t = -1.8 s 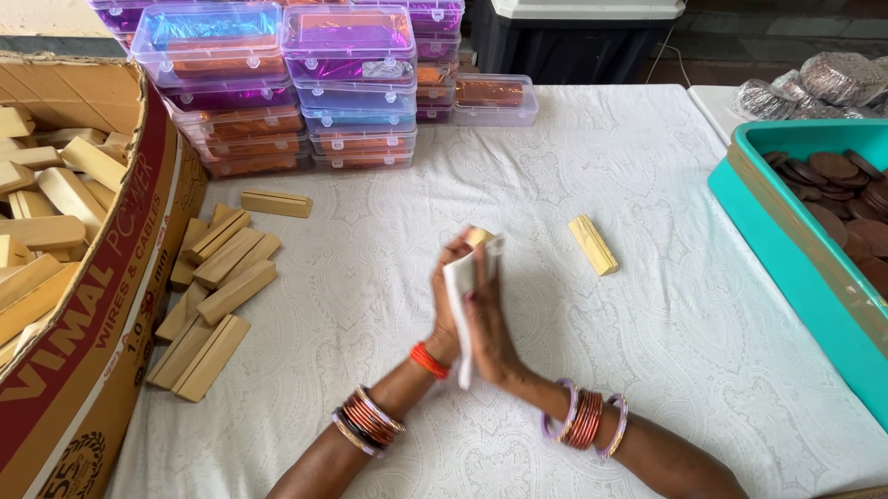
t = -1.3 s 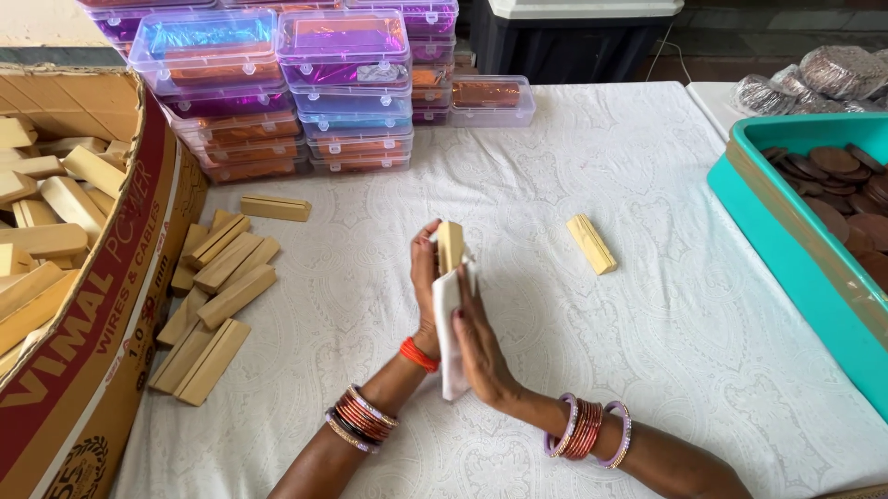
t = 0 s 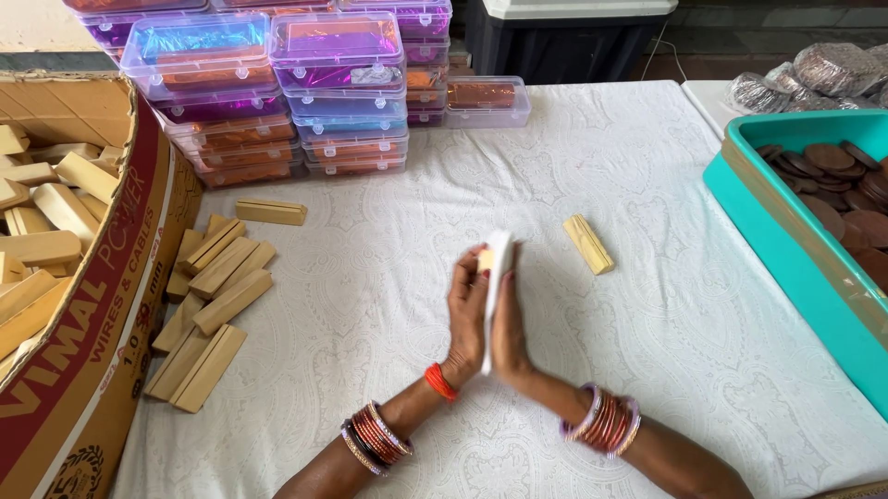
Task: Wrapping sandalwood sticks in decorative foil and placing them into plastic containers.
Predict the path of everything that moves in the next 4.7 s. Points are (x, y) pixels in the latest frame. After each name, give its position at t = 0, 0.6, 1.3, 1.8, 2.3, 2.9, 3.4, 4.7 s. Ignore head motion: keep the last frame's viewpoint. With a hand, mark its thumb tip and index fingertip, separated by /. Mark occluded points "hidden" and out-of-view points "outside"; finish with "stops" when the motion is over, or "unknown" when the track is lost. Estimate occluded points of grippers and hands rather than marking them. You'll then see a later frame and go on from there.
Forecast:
pale grooved wooden block: (486, 277) (503, 306) (502, 301) (496, 282) (465, 255) (458, 255) (474, 265) hidden
folded white cloth: (495, 288) (519, 261) (512, 260) (504, 270) (469, 320) (463, 330) (479, 309) (505, 278)
left hand: (487, 270)/(492, 251) (497, 281)/(507, 261) (494, 286)/(502, 266) (487, 281)/(490, 256) (453, 261)/(454, 231) (450, 257)/(450, 229) (476, 270)/(479, 251) (498, 283)/(507, 256)
right hand: (515, 282)/(524, 247) (538, 254)/(554, 218) (532, 254)/(543, 214) (513, 263)/(526, 229) (542, 248)/(518, 246) (490, 303)/(494, 266) (502, 282)/(489, 268) (528, 266)/(541, 234)

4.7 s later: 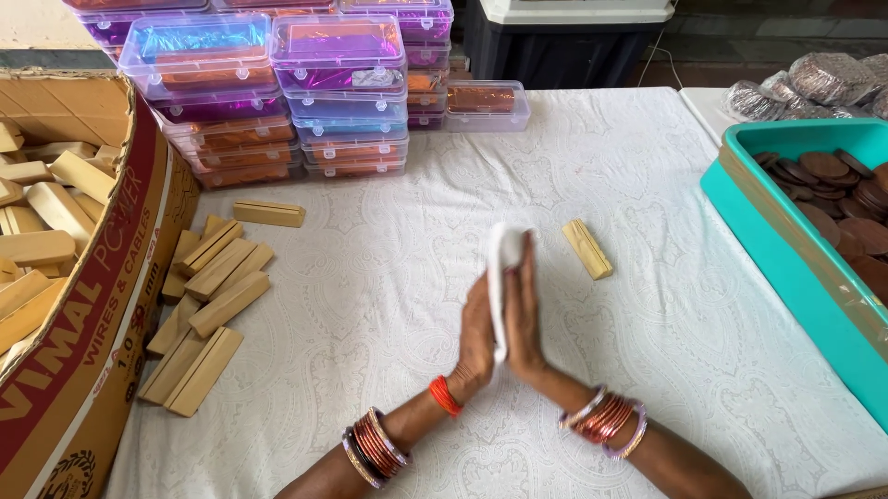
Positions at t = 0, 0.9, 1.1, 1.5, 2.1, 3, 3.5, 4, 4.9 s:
pale grooved wooden block: hidden (436, 260) (444, 259) (459, 258) (478, 257) (466, 256) (476, 259) (513, 313) (476, 277)
folded white cloth: (499, 283) (443, 347) (498, 289) (463, 327) (473, 317) (460, 325) (470, 316) (523, 267) (487, 291)
left hand: (493, 288)/(502, 261) (423, 260)/(412, 228) (474, 285)/(472, 257) (441, 264)/(451, 233) (455, 265)/(470, 243) (429, 259)/(453, 227) (457, 266)/(471, 233) (509, 295)/(512, 263) (487, 281)/(467, 244)
right hand: (522, 272)/(535, 240) (465, 335)/(474, 276) (504, 281)/(522, 240) (477, 311)/(491, 269) (490, 300)/(507, 259) (479, 305)/(501, 261) (493, 297)/(508, 256) (538, 254)/(547, 230) (512, 286)/(493, 255)

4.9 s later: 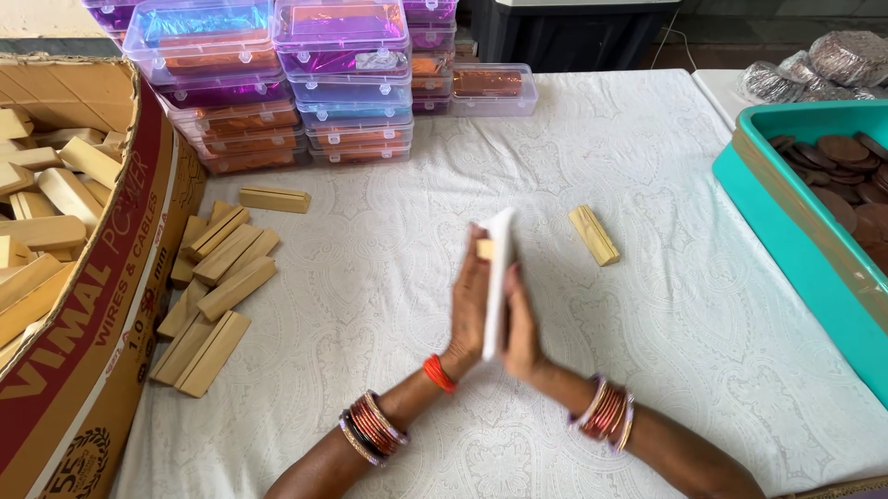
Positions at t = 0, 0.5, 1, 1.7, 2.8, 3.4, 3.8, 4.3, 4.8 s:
pale grooved wooden block: (486, 263) (513, 313) (453, 247) (450, 251) (513, 293) (527, 296) (463, 253) (505, 276) (515, 284)
folded white cloth: (497, 277) (514, 262) (440, 330) (461, 326) (520, 262) (534, 247) (468, 330) (513, 257) (524, 258)
left hand: (496, 268)/(477, 230) (503, 283)/(500, 254) (446, 253)/(435, 225) (445, 254)/(430, 219) (506, 284)/(498, 244) (520, 285)/(521, 251) (451, 248)/(456, 214) (496, 271)/(506, 241) (511, 282)/(514, 254)
right hand: (523, 273)/(503, 241) (526, 249)/(541, 216) (467, 309)/(475, 259) (472, 308)/(477, 265) (540, 259)/(519, 244) (555, 250)/(563, 225) (485, 314)/(494, 269) (533, 266)/(533, 236) (537, 260)/(539, 229)

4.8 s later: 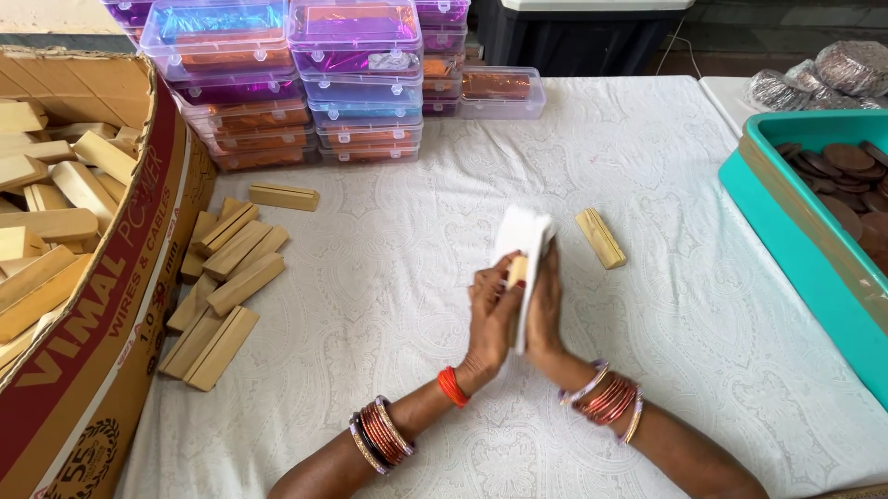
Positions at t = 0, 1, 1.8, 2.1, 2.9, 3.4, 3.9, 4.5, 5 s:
pale grooved wooden block: (516, 287) hidden (477, 260) (518, 316) (504, 310) (503, 286) (463, 257) (453, 250) (513, 306)
folded white cloth: (526, 261) (491, 288) (478, 313) (524, 261) (513, 263) (510, 271) (464, 326) (456, 337) (521, 265)
left hand: (513, 284)/(515, 257) (499, 275)/(479, 240) (447, 257)/(464, 228) (499, 292)/(518, 261) (486, 280)/(508, 262) (496, 277)/(506, 255) (450, 253)/(458, 232) (437, 244)/(439, 213) (502, 292)/(507, 261)
right hand: (538, 263)/(540, 233) (508, 283)/(522, 241) (484, 308)/(493, 270) (537, 257)/(540, 235) (530, 267)/(536, 243) (525, 264)/(531, 236) (487, 304)/(494, 264) (480, 316)/(487, 272) (543, 262)/(554, 227)

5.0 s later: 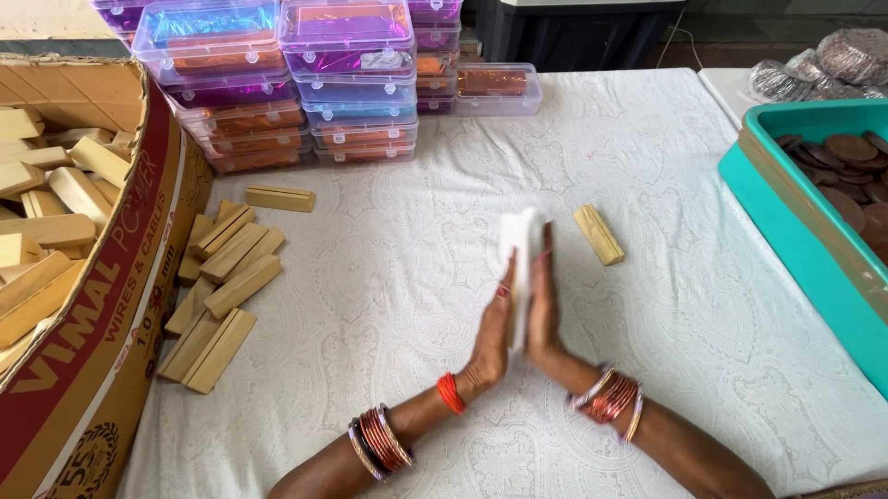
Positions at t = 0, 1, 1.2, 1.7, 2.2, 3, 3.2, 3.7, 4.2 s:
pale grooved wooden block: (512, 305) (469, 254) (514, 309) (459, 255) (502, 291) (480, 257) (452, 248) (475, 247) (518, 310)
folded white cloth: (520, 263) (469, 331) (523, 262) (455, 339) (508, 266) (479, 308) (453, 324) (471, 301) (520, 256)
left hand: (501, 291)/(506, 259) (456, 255)/(465, 222) (500, 286)/(515, 251) (433, 250)/(449, 208) (493, 279)/(507, 245) (489, 263)/(474, 227) (453, 246)/(441, 216) (476, 259)/(460, 225) (509, 301)/(515, 263)
right hand: (542, 260)/(554, 226) (542, 255)/(554, 223) (550, 248)/(562, 220) (481, 325)/(490, 276) (553, 252)/(560, 223) (551, 256)/(560, 224) (514, 278)/(525, 236) (499, 296)/(509, 250) (548, 253)/(556, 222)

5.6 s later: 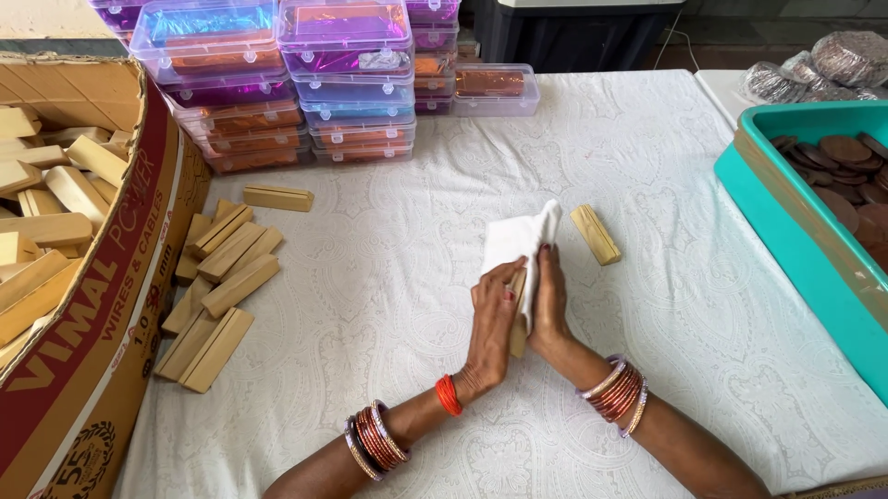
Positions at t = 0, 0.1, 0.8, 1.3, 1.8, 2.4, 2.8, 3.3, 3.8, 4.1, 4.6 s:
pale grooved wooden block: (518, 313) (494, 285) (488, 283) (499, 308) (459, 258) (468, 268) (513, 297) (457, 257) (464, 259) (500, 276) (447, 252)
folded white cloth: (524, 255) (506, 261) (503, 266) (500, 264) (456, 334) (469, 324) (522, 261) (454, 337) (464, 329) (507, 276) (457, 330)
left hand: (506, 293)/(519, 263) (481, 281)/(499, 252) (467, 272)/(493, 249) (487, 285)/(503, 260) (424, 251)/(450, 227) (449, 258)/(460, 237) (512, 298)/(514, 268) (454, 257)/(452, 230) (454, 256)/(454, 231) (501, 279)/(500, 251) (444, 244)/(447, 233)
right hand: (545, 252)/(526, 248) (525, 266)/(514, 251) (517, 275)/(523, 246) (515, 266)/(530, 231) (469, 329)/(474, 289) (493, 312)/(503, 269) (537, 270)/(517, 253) (532, 287)/(506, 269) (510, 298)/(488, 276) (516, 289)/(501, 263) (474, 327)/(487, 277)

